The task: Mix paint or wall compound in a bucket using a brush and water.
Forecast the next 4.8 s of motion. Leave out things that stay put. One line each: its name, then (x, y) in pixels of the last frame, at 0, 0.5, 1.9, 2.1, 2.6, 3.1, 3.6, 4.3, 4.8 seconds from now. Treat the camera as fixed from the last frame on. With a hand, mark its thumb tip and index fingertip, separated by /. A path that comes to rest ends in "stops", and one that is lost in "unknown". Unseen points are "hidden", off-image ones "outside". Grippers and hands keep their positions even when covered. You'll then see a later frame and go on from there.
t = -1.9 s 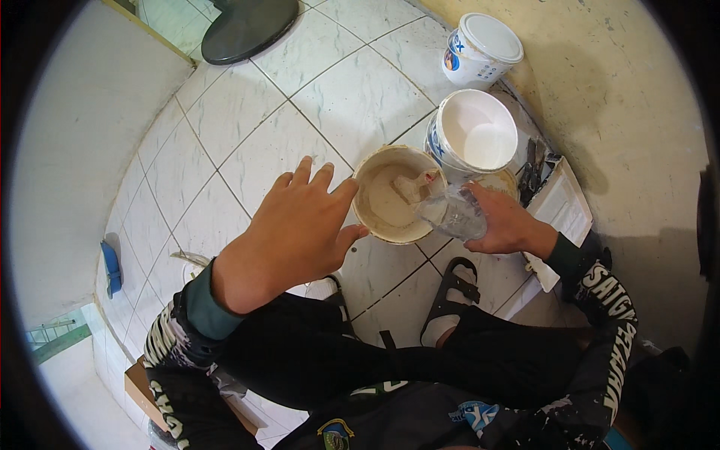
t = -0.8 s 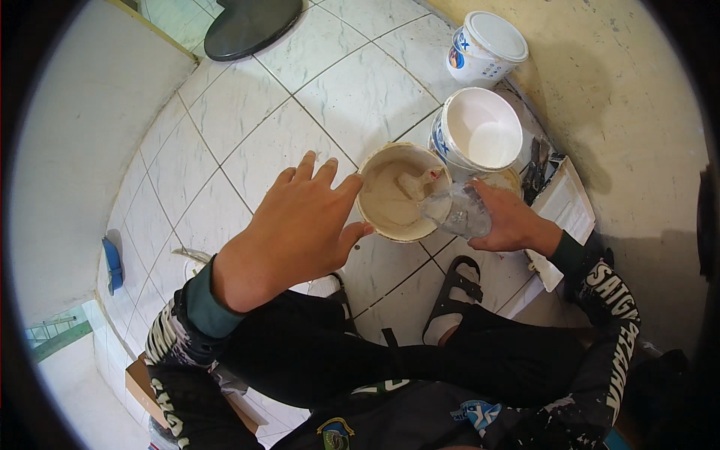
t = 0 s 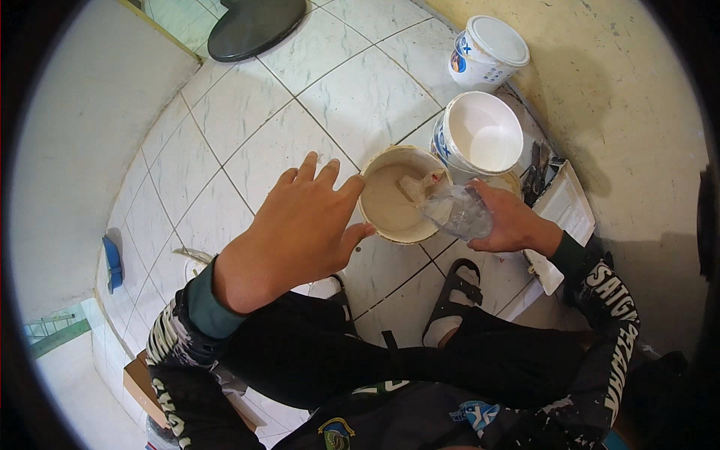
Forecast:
clear plastic cut-bottle cup: (459, 211) (469, 112) (400, 108) stops
left hand: (360, 229)/(354, 181) (350, 265)/(326, 249) (362, 266)/(341, 244) (363, 264)/(343, 243) (365, 255)/(342, 236) (377, 266)/(361, 250) (381, 266)/(356, 260) (380, 303)/(358, 283) (337, 274)/(325, 252)
right hand: (475, 242)/(472, 181) (449, 157)/(460, 81) (411, 203)/(415, 198) (425, 206)/(430, 202) (579, 121)/(584, 110) (609, 99)/(617, 105) (595, 156)/(603, 157) (491, 169)/(491, 167) (458, 170)/(485, 156)

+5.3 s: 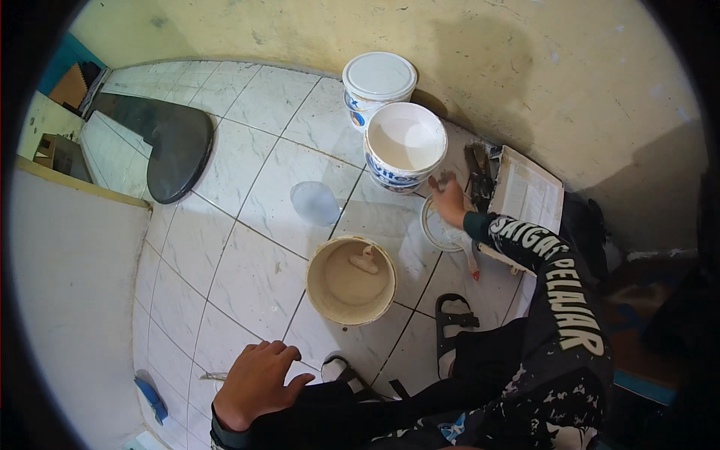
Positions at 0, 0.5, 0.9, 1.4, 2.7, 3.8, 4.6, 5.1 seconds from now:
paint-covered mixing brush with red tip: (364, 260) (364, 260) (364, 260) (364, 260) (364, 260) (364, 260) (357, 268) (339, 274)
left hand: (309, 379)/(294, 362) (310, 385)/(296, 366) (312, 394)/(296, 376) (313, 398)/(297, 381) (315, 381)/(299, 361) (318, 369)/(304, 347) (314, 391)/(301, 368) (315, 392)/(304, 369)
right hand: (422, 182)/(437, 173) (376, 214)/(385, 214) (382, 191)/(376, 178) (415, 177)/(393, 165) (459, 160)/(453, 144) (538, 120)/(557, 112) (375, 265)/(370, 262) (357, 283)/(358, 281)

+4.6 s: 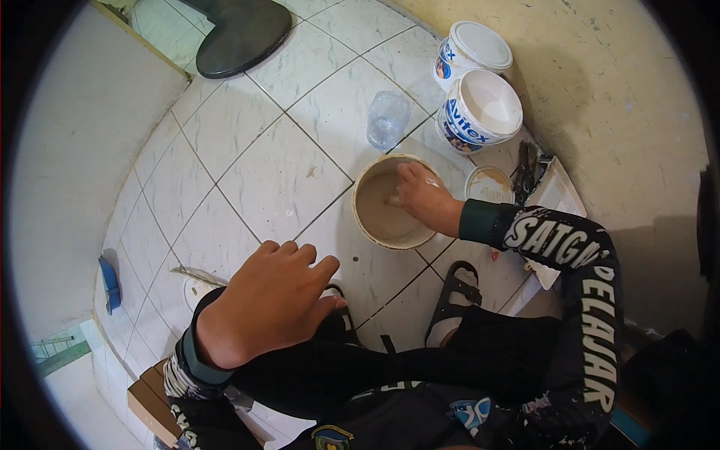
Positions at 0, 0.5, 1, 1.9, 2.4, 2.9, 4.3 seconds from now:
paint-covered mixing brush with red tip: (399, 196) (378, 195) (395, 196) hidden hidden hidden (400, 226)
left hand: (333, 302)/(325, 269) (334, 304)/(328, 272) (337, 304)/(333, 270) (416, 254)/(403, 190) (424, 256)/(421, 203) (426, 238)/(415, 187) (363, 291)/(341, 265)
right hand: (418, 200)/(414, 195) (393, 211)/(394, 209) (403, 206)/(404, 206) (393, 232)/(387, 225) (402, 233)/(396, 227) (391, 227)/(387, 221) (411, 223)/(411, 221)

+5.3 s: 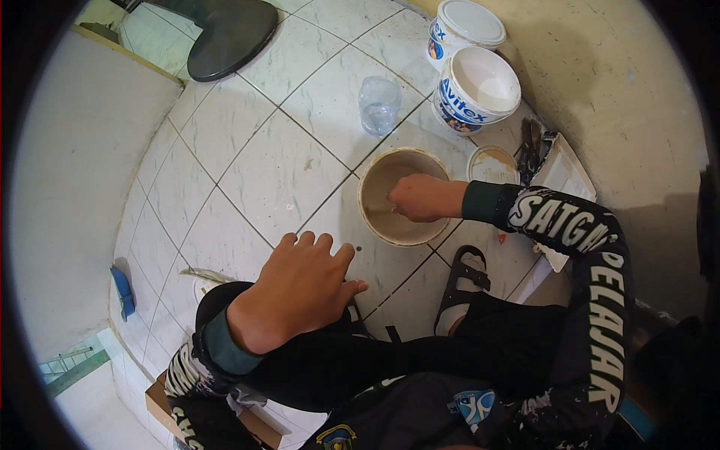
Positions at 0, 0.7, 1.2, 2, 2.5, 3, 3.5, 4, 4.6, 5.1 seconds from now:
paint-covered mixing brush with red tip: (388, 204) (395, 218) (393, 205) (401, 213) (405, 218) (409, 217) (406, 221) (402, 222) (404, 218) (405, 214)
right hand: (408, 205)/(407, 203) (410, 214)/(413, 212) (404, 207)/(405, 206) (415, 213)/(419, 210) stops

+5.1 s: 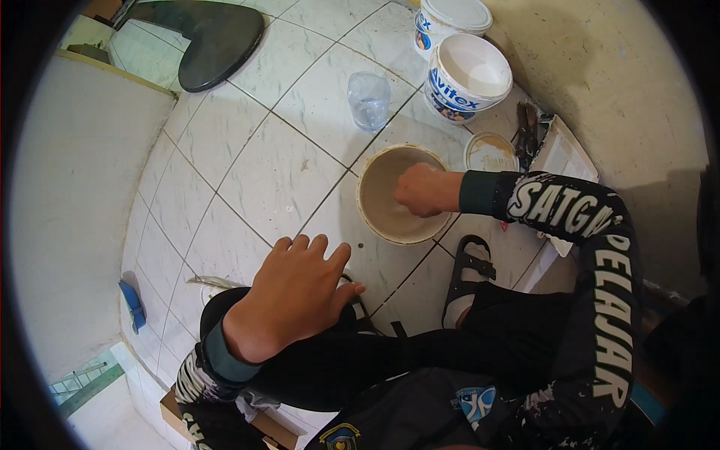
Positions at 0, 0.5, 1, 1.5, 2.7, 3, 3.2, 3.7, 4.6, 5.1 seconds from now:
paint-covered mixing brush with red tip: (404, 208) (399, 212) (394, 215) (390, 208) (387, 201) (386, 199) (406, 214) (403, 218) (391, 200) (392, 196)
right hand: (415, 203)/(417, 203) (413, 206)/(414, 204) (412, 207)/(413, 206) (407, 205)/(411, 203) (416, 204)/(418, 204) (401, 196)/(404, 197) (413, 206)/(416, 203) (411, 208)/(413, 205) (404, 198)/(405, 195) (405, 196)/(407, 193)

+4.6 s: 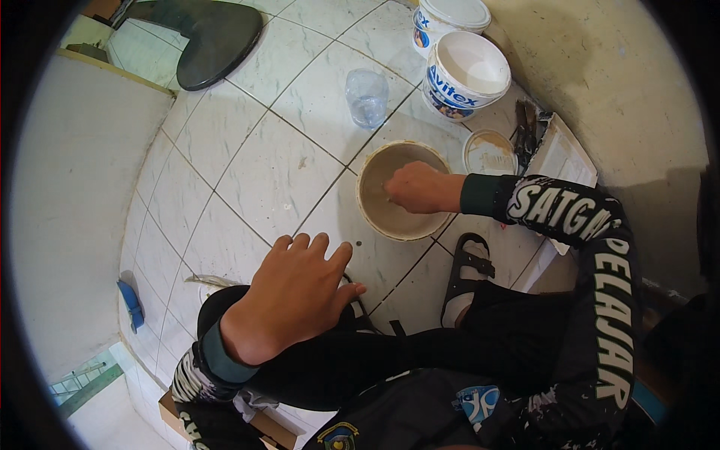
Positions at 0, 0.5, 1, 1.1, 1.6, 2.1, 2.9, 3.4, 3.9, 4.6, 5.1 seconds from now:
paint-covered mixing brush with red tip: (389, 198) (390, 194) (390, 190) (388, 203) (392, 198) (390, 181) (405, 216) (395, 212) (389, 203) (401, 208) (393, 213)
right hand: (402, 196)/(403, 193) (403, 194)/(405, 191) (403, 193)/(404, 190) (405, 202)/(404, 199) (404, 198)/(406, 195) (407, 187)/(406, 186) (412, 206)/(419, 205) (409, 206)/(410, 202) (404, 200)/(408, 197) (413, 203)/(416, 201) (410, 207)/(411, 205)

